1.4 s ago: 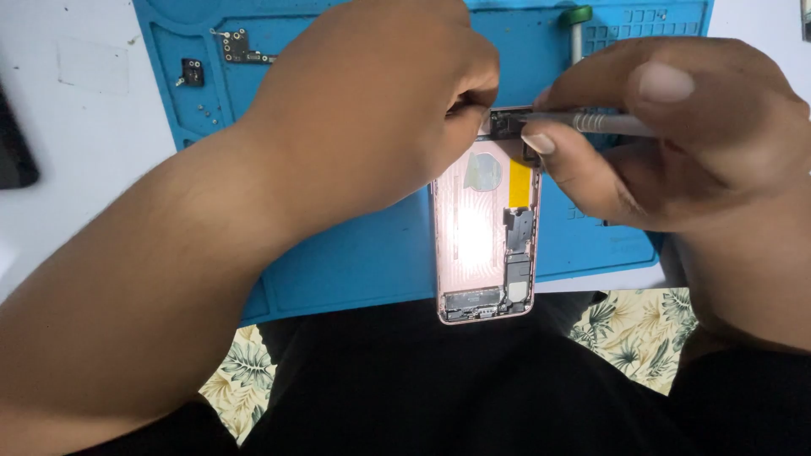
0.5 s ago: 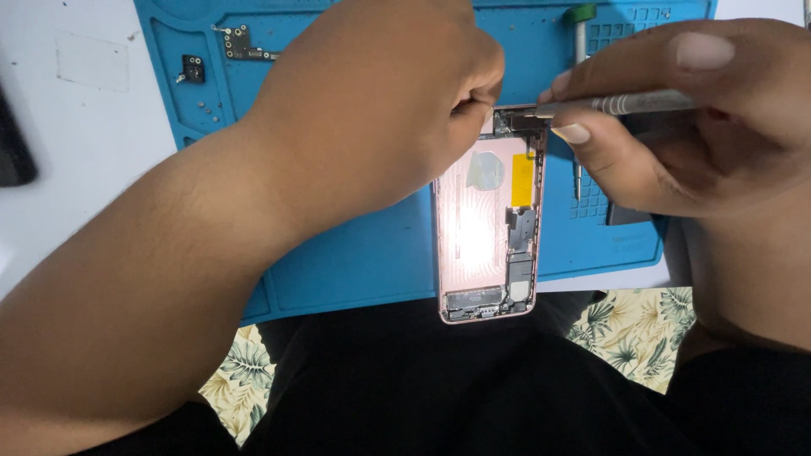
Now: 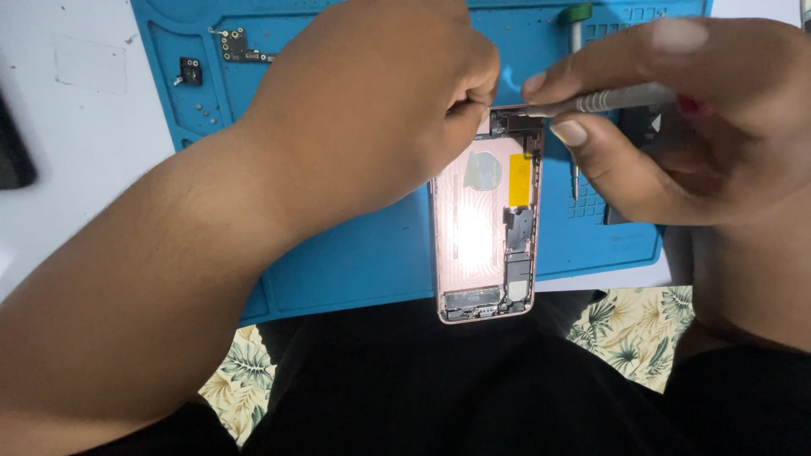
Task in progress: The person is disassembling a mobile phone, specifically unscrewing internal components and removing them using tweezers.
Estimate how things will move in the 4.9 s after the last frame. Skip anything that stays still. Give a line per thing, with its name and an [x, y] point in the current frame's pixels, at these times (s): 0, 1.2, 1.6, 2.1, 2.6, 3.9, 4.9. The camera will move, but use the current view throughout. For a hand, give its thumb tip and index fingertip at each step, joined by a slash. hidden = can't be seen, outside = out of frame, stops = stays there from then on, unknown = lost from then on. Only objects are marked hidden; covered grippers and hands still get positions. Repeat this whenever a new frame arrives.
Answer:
silver screwdriver with red cap: [621, 98] [625, 78] [627, 77] [627, 76] [631, 71] [636, 60] [600, 112]
left hand: [460, 83]/[412, 133] [483, 95]/[477, 114] [481, 97]/[465, 122] [480, 96]/[455, 127] [481, 93]/[463, 122] [477, 94]/[440, 136] [481, 100]/[450, 121]
right hand: [569, 132]/[579, 57] [576, 92]/outside [577, 82]/outside [575, 82]/outside [581, 84]/outside [583, 71]/outside [563, 144]/[655, 41]

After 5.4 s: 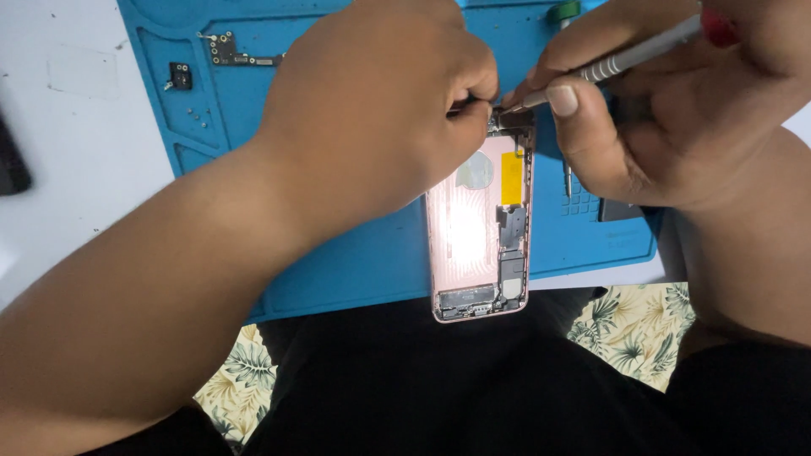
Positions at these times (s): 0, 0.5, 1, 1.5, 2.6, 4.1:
silver screwdriver with red cap: [618, 63] [634, 52] [639, 41] [635, 44] [621, 82] [585, 82]
left hand: [464, 93]/[411, 130] [476, 87]/[438, 133] [468, 89]/[449, 134] [478, 90]/[454, 132] [463, 87]/[423, 137] [473, 89]/[437, 132]
right hand: [561, 72]/outside [563, 76]/outside [583, 55]/outside [574, 54]/outside [556, 80]/[544, 87] [553, 106]/[558, 38]

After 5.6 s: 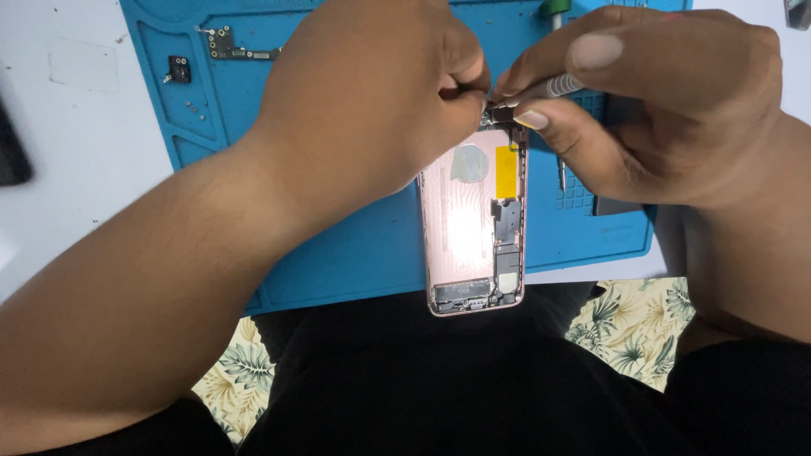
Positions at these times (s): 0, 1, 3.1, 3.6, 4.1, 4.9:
silver screwdriver with red cap: [561, 86] [604, 38] [596, 10] hidden hidden [605, 33]
silver screwdriver with green cap: [561, 170] [561, 170] [568, 95] stops
left hand: [464, 83]/[429, 125] [456, 74]/[419, 128] [448, 30]/[443, 57] [451, 41]/[432, 79] [450, 70]/[413, 117] [453, 80]/[412, 127]
right hand: [535, 118]/[583, 43] [561, 70]/outside outside/[620, 1] unknown

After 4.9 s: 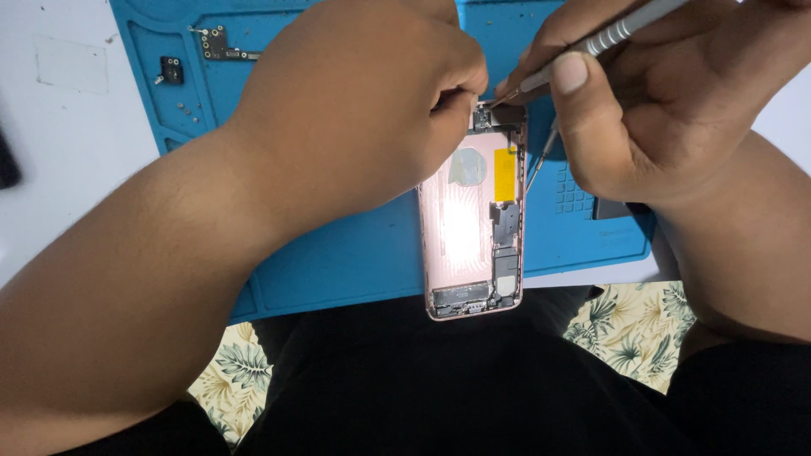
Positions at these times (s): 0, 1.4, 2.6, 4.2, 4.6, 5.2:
silver screwdriver with red cap: [608, 37] [550, 107] [583, 78] hidden [585, 10] [580, 20]
left hand: [452, 82]/[410, 129] [454, 94]/[454, 111] [459, 82]/[409, 126] [433, 91]/[404, 134] [436, 86]/[400, 131] [422, 85]/[390, 131]
right hand: [563, 57]/outside [533, 130]/[589, 82] [544, 96]/outside unknown

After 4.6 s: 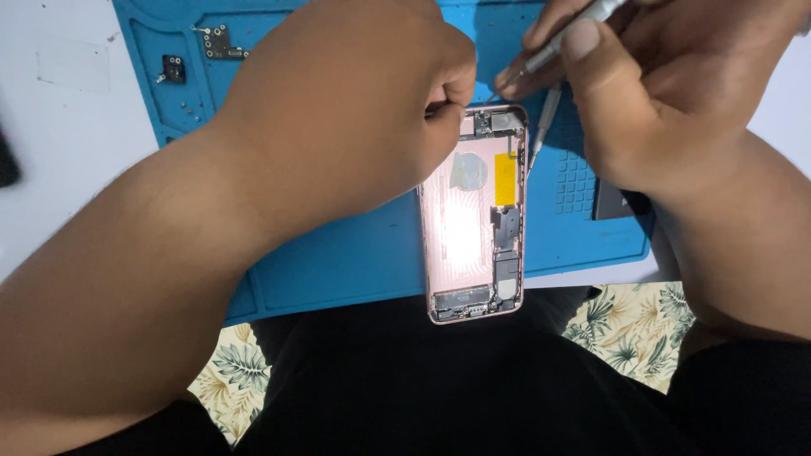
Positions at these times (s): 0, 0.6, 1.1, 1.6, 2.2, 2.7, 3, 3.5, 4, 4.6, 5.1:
silver screwdriver with red cap: [593, 15] [587, 26] [585, 26] [586, 23] [597, 9] [601, 7] [602, 8] [604, 9] [604, 13] stops
left hand: [440, 89]/[404, 134] [425, 88]/[394, 134] [432, 87]/[398, 135] [429, 89]/[397, 134] [475, 105]/[431, 128] [486, 97]/[433, 125] [484, 94]/[433, 128] [484, 97]/[435, 131] [482, 95]/[438, 132] [485, 97]/[448, 126] [483, 97]/[450, 124]
right hand: [582, 31]/outside [565, 41]/outside [558, 42]/outside [562, 40]/outside [591, 10]/outside [602, 7]/outside [604, 5]/outside [600, 8]/outside [602, 8]/[571, 17] stops

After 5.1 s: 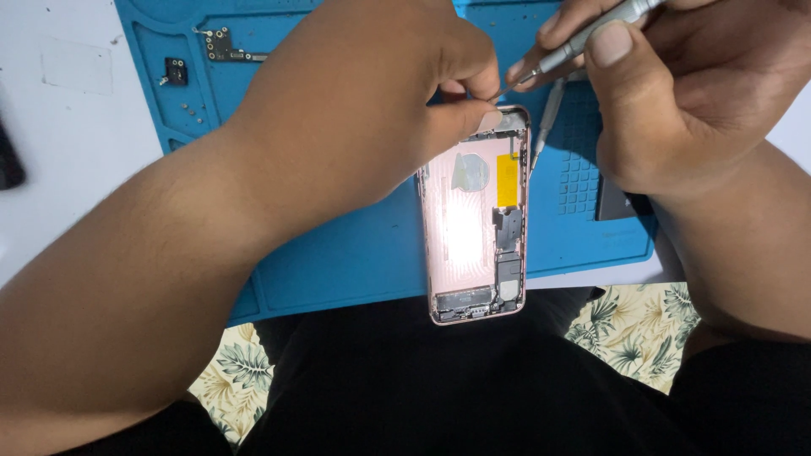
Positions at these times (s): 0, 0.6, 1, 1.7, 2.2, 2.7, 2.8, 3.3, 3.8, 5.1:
silver screwdriver with red cap: [613, 16] [613, 15] [609, 21] [602, 25] [604, 28] [604, 28] [604, 28] [606, 28] [606, 30] [612, 68]
left hand: [486, 99]/[452, 127] [482, 110]/[470, 104] [465, 102]/[465, 105] [459, 91]/[426, 139] [466, 96]/[432, 138] [464, 98]/[432, 139] [464, 95]/[430, 137] [463, 96]/[436, 133] [462, 96]/[436, 134] [458, 97]/[430, 136]
right hand: [604, 18]/[574, 20] [606, 9]/[566, 32] [595, 21]/[572, 30] [566, 42]/outside [559, 44]/outside [562, 46]/outside [561, 47]/outside [560, 45]/outside [562, 50]/outside [553, 86]/[696, 6]

